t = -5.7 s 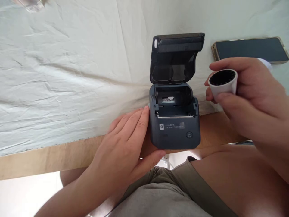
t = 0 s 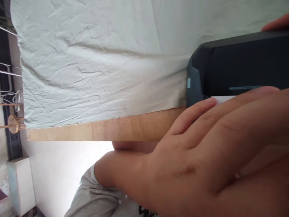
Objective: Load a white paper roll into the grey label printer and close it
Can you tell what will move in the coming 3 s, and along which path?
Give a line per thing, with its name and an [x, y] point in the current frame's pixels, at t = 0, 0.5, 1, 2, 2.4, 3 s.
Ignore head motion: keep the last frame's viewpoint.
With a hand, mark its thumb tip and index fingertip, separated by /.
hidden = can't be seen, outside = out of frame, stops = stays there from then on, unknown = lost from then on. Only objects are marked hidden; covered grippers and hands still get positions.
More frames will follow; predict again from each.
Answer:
grey label printer: hidden hidden [220, 87] [223, 86] [222, 87] [234, 87]
thin white paper roll with wide black core: hidden hidden [221, 107] [222, 103] [220, 103] [247, 107]

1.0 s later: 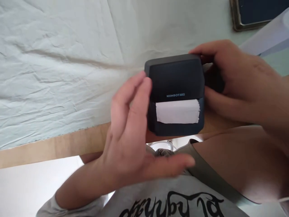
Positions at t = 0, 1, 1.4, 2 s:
right hand: [198, 88]/[182, 60] [199, 93]/[186, 49] [197, 94]/[181, 52] [200, 81]/[189, 50]

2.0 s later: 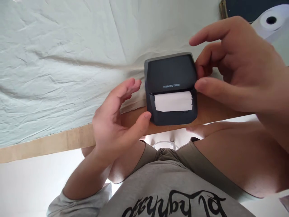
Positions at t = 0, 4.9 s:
white paper roll with narrow core: [268, 25] [176, 63]
left hand: [148, 112]/[139, 79] [164, 126]/[152, 85]
right hand: [185, 72]/[180, 48] [175, 62]/[165, 51]

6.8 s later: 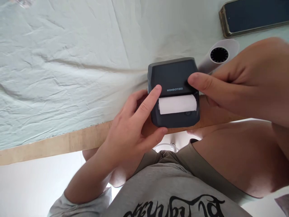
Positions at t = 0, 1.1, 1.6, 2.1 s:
left hand: [164, 127]/[162, 83] [174, 131]/[155, 85] [176, 132]/[152, 75] [179, 129]/[156, 82]
right hand: [174, 80]/[223, 100] [192, 87]/[203, 108] [188, 86]/[197, 107] [180, 81]/[186, 95]

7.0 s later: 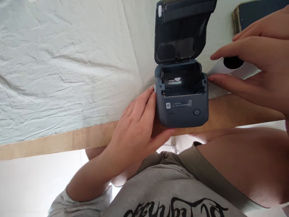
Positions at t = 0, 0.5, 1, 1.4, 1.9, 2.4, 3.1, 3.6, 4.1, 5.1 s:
thin white paper roll with wide black core: [230, 66] [211, 65] [190, 65] [187, 70] [180, 90] [184, 95] [186, 105] stops
left hand: [175, 127]/[164, 90] [174, 128]/[164, 89] [173, 129]/[164, 91] [175, 129]/[163, 93] [172, 128]/[172, 94] [166, 124]/[174, 110] [170, 127]/[172, 95] [165, 124]/[170, 91] [173, 129]/[164, 81] [180, 126]/[166, 83]

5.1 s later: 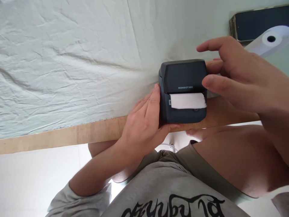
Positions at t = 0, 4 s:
grey label printer: [183, 92] [190, 89]
white paper roll with narrow core: [266, 43] [221, 73]
left hand: [181, 123]/[169, 82] [167, 132]/[173, 80]
right hand: [204, 82]/[190, 55] [218, 74]/[208, 60]

